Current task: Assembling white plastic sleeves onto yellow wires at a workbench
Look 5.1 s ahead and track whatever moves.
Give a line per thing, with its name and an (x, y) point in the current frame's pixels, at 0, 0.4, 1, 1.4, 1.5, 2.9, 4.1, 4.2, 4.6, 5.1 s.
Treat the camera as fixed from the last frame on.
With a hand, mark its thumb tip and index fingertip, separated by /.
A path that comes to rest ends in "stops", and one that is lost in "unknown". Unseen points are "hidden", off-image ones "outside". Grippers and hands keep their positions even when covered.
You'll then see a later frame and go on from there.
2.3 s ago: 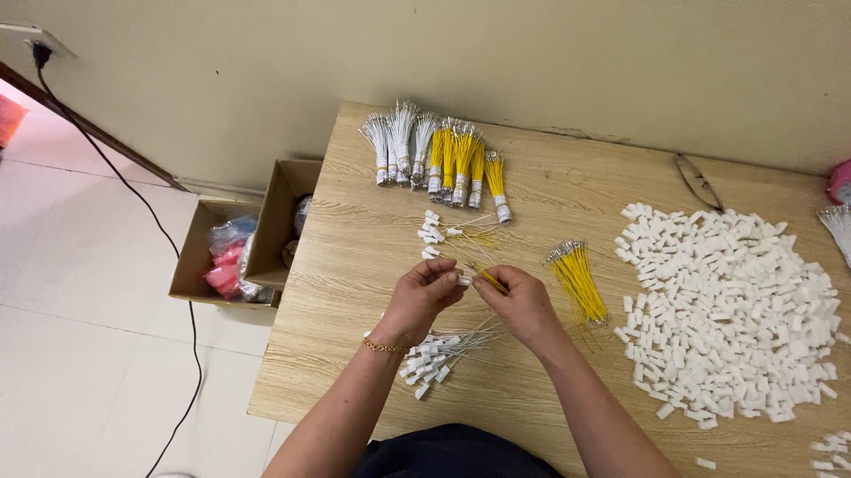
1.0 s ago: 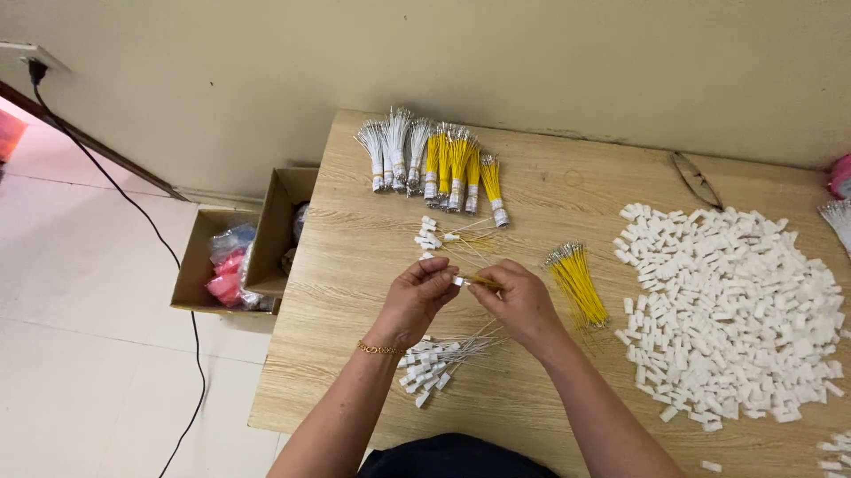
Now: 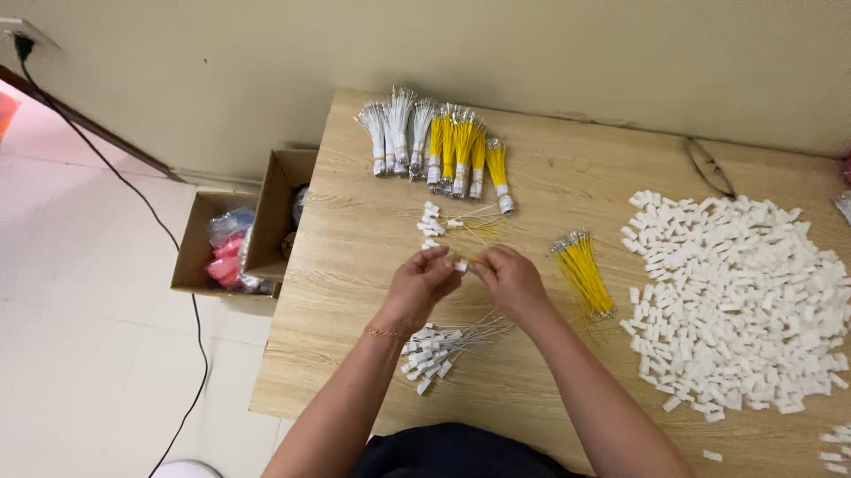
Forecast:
small bunch of yellow wires: (481, 266) (489, 249) (501, 268) (505, 272) (504, 272) (494, 281) (494, 269) (494, 267) (529, 244) (502, 274)
white plastic sleeve with wire: (460, 266) (445, 247) (445, 247) (445, 247) (445, 247) (445, 247) (445, 247) (445, 247) hidden hidden
white plastic sleeve with wire: hidden hidden hidden hidden hidden (461, 277) (475, 271) (474, 269) (460, 266) (442, 263)
left hand: (451, 264)/(446, 249) (433, 336)/(433, 323) (436, 333)/(448, 331) (445, 340)/(445, 325) (446, 338)/(445, 324) (451, 271)/(466, 266) (469, 262)/(472, 263) (469, 261)/(471, 262) (444, 283)/(446, 264) (402, 339)/(402, 326)
right hand: (475, 268)/(476, 266) (484, 250)/(481, 245) (487, 270)/(485, 272) (485, 273)/(486, 270) (486, 274)/(486, 272) (479, 284)/(479, 280) (488, 275)/(489, 278) (487, 273)/(489, 274) (527, 252)/(523, 243) (500, 281)/(496, 274)

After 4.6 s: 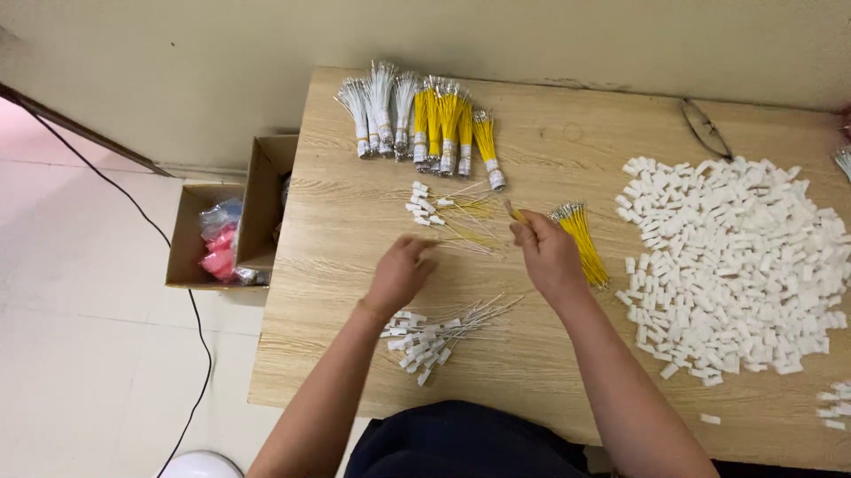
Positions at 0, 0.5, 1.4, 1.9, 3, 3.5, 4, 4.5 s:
small bunch of yellow wires: (519, 218) (492, 250) (496, 251) (500, 251) (511, 250) (516, 250) (514, 248) (497, 240)
white plastic sleeve with wire: (449, 245) (431, 242) stops
left hand: (436, 263)/(436, 244) (396, 321)/(395, 309) (470, 247)/(469, 243) (469, 246)/(473, 243) (464, 238)/(473, 237) (469, 237)/(478, 237) stops
right hand: (517, 226)/(512, 217) (491, 258)/(486, 251) (487, 252)/(483, 249) (484, 253)/(482, 251) (492, 249)/(498, 242) (498, 252)/(503, 244) (498, 252)/(497, 246) (490, 241)/(492, 240)

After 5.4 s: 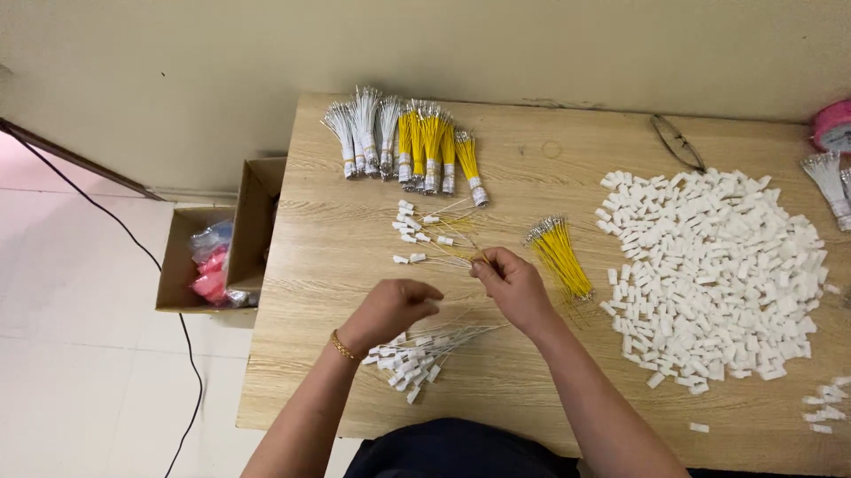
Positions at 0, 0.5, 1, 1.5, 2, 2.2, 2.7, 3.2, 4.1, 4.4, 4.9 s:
small bunch of yellow wires: (484, 259) (492, 260) (491, 258) (486, 255) (487, 252) (488, 254) (491, 259) (501, 255) (485, 241) (511, 223) (480, 269)
white plastic sleeve with wire: hidden (453, 258) (456, 254) (457, 253) (463, 252) (464, 253) (466, 254) (466, 250) (467, 245) (445, 241) (445, 241)
left hand: (435, 310)/(440, 300) (446, 254)/(455, 245) (446, 250)/(456, 244) (445, 247)/(454, 243) (453, 243)/(458, 241) (455, 244)/(460, 241) (455, 248)/(462, 243) (452, 241)/(461, 238) (456, 238)/(460, 235) (425, 259)/(426, 237) (401, 332)/(402, 330)
right hand: (478, 267)/(475, 262) (475, 263)/(474, 259) (474, 258)/(475, 254) (474, 253)/(474, 252) (481, 251)/(482, 251) (484, 256)/(483, 256) (484, 257)/(484, 257) (488, 256)/(488, 253) (477, 249)/(484, 252) (508, 233)/(502, 225) (470, 275)/(469, 268)

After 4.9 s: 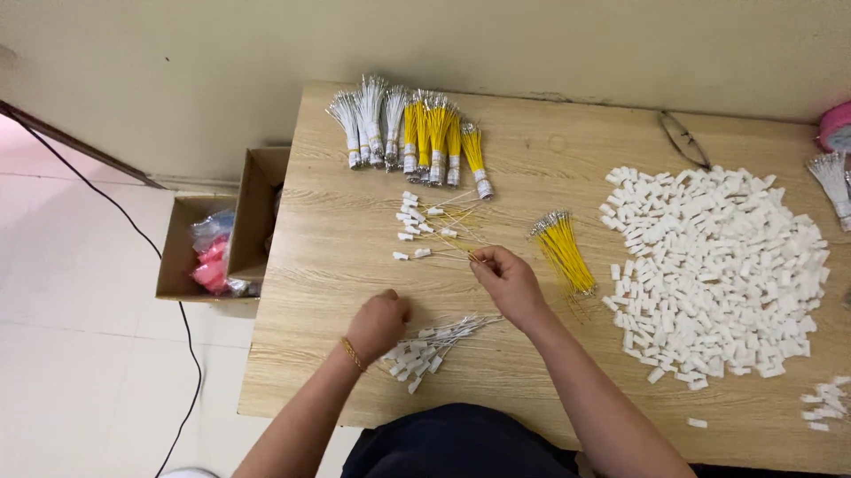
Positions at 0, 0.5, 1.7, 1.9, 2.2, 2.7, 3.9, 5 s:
small bunch of yellow wires: (484, 260) (494, 256) (497, 252) (495, 252) (492, 249) (478, 242) hidden hidden
left hand: (402, 323)/(404, 321) (417, 301)/(426, 298) (445, 238)/(450, 230) (446, 239)/(451, 230) (446, 237)/(450, 228) (441, 234)/(443, 225) (400, 329)/(395, 319) (403, 318)/(405, 311)
right hand: (474, 266)/(473, 259) (480, 258)/(482, 253) (477, 250)/(478, 246) (474, 252)/(475, 246) (474, 246)/(474, 240) (472, 247)/(470, 243) (435, 316)/(436, 311) (588, 248)/(590, 241)

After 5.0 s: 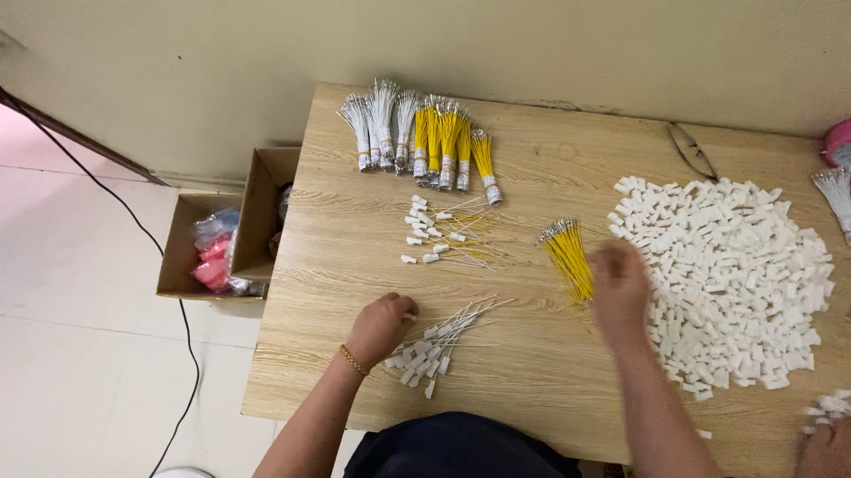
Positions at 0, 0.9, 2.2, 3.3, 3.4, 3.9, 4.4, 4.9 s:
small bunch of yellow wires: hidden hidden hidden hidden hidden (572, 239) (558, 232) (501, 263)
white plastic sleeve with wire: hidden hidden (448, 281) (440, 247) (438, 246) (433, 264) stops
left hand: (410, 322)/(413, 315) (402, 288)/(404, 282) (440, 282)/(445, 271) (451, 266)/(451, 249) (441, 277)/(445, 256) (435, 334)/(429, 320) (432, 322)/(433, 316) (431, 333)/(426, 321)
right hand: (600, 257)/(602, 250) (801, 283)/(801, 273) (466, 282)/(465, 281) (533, 253)/(546, 240) (546, 261)/(569, 250) (579, 243)/(583, 247) (558, 238)/(550, 232) (497, 271)/(495, 273)

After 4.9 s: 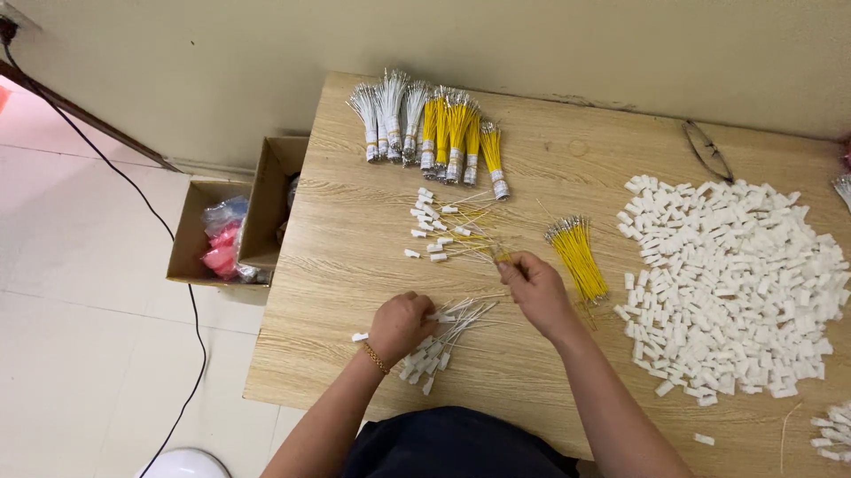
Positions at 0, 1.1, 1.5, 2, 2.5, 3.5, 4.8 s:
small bunch of yellow wires: (507, 259) (500, 256) (505, 258) (508, 263) (494, 265) (494, 257) (482, 256)
white plastic sleeve with wire: hidden hidden hidden hidden (419, 291) (454, 259) (461, 262)
left hand: (434, 327)/(429, 314) (464, 266)/(466, 248) (459, 295)/(464, 284) (447, 313)/(454, 306) (417, 300)/(414, 289) (444, 260)/(451, 251) (454, 255)/(456, 252)
right hand: (502, 266)/(500, 269) (482, 259)/(485, 258) (489, 261)/(490, 260) (496, 269)/(495, 269) (482, 269)/(480, 270) (480, 260)/(481, 258) (474, 264)/(477, 260)

